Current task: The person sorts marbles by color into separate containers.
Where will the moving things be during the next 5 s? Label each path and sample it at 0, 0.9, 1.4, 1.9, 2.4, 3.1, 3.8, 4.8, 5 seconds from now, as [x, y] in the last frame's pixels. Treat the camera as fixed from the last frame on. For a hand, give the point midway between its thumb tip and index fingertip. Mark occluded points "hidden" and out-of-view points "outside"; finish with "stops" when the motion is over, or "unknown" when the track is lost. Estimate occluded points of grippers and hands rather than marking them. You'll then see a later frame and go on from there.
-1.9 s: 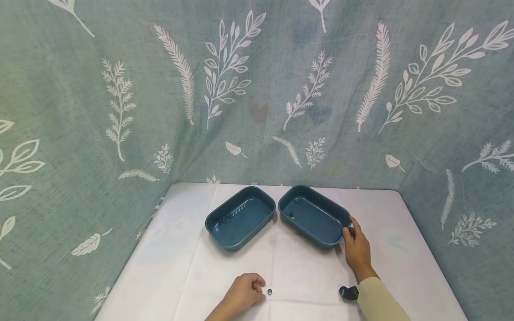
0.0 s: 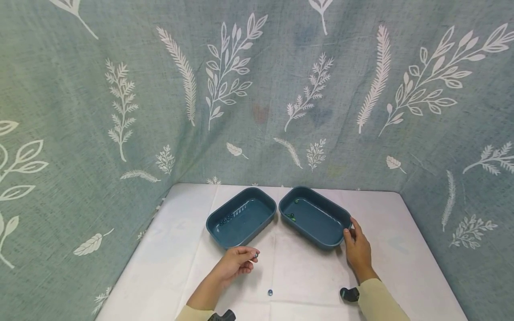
blue glass marble: [257, 255] [249, 232] [248, 220] [248, 212] stops
left hand: [248, 252] [240, 230] [239, 219] [239, 212] [241, 208] [242, 209] [242, 212] [238, 210] [238, 208]

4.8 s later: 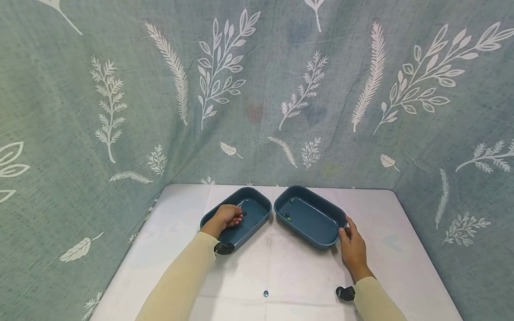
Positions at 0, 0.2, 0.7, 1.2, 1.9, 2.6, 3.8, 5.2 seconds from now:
blue glass marble: [266, 293] [266, 293] [266, 293] [266, 293] [266, 293] [266, 293] hidden [256, 259]
left hand: [233, 211] [232, 209] [248, 223] [257, 242] [259, 274] [258, 283] [258, 288] [247, 255]

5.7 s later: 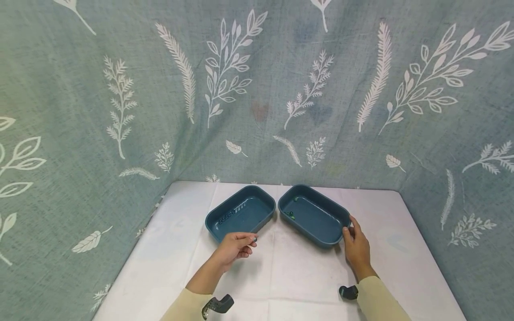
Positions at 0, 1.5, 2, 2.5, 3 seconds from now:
blue glass marble: [255, 240] [252, 210] [249, 211] stops
left hand: [246, 237] [243, 210] [240, 210] stops

